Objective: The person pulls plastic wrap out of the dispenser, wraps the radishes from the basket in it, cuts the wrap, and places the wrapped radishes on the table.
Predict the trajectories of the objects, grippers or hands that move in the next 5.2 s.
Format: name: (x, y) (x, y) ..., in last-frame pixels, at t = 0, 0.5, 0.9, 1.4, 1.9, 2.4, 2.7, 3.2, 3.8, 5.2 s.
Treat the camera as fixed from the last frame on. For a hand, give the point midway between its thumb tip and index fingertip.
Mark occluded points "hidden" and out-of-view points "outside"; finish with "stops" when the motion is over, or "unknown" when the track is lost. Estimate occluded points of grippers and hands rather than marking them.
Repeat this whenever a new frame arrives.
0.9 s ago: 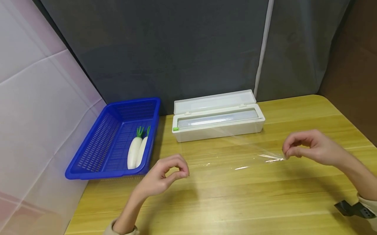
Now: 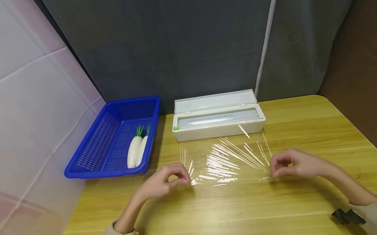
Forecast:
clear plastic wrap sheet: (225, 154) (225, 155) (225, 156) (224, 158) (223, 158) (223, 161) stops
left hand: (180, 181) (180, 185) (182, 185) (181, 185) (183, 187) (184, 186) (184, 185) (183, 180) (183, 167) (145, 133)
right hand: (265, 175) (263, 179) (262, 182) (259, 181) (255, 176) (256, 181) (256, 181) (256, 178) stops

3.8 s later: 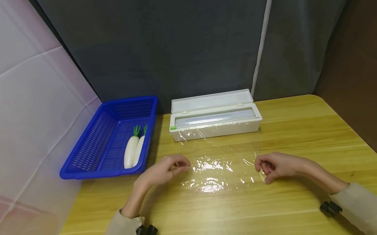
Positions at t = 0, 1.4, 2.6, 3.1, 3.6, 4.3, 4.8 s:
white radish with green leaves: (131, 151) (131, 151) (131, 151) (131, 151) (130, 151) (128, 143) (127, 134)
left hand: (181, 167) (142, 133) (123, 136) (122, 138) (124, 147) (122, 138) (122, 130)

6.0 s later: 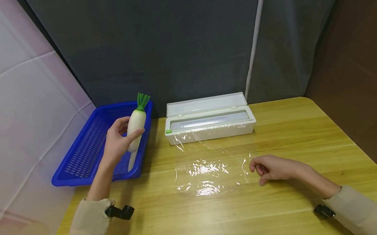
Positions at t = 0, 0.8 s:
white radish with green leaves: (136, 127) (153, 127)
left hand: (130, 124) (148, 125)

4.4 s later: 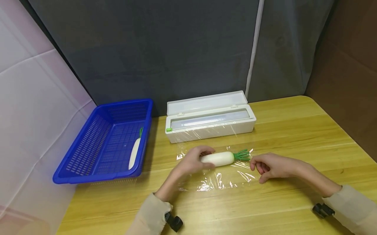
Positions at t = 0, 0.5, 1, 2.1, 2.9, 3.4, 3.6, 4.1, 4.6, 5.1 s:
clear plastic wrap sheet: (215, 163) (215, 163) (215, 163) (216, 163) (217, 159) (216, 155) (216, 153) (216, 151) stops
left hand: (207, 159) (195, 160) (184, 165) (175, 189) (174, 183) (170, 175) (169, 171) (169, 160) (169, 153) (169, 149)
right hand: (247, 176) (248, 176) (248, 177) (251, 181) (251, 173) (252, 163) (251, 158) (250, 148) (249, 144) (246, 140)

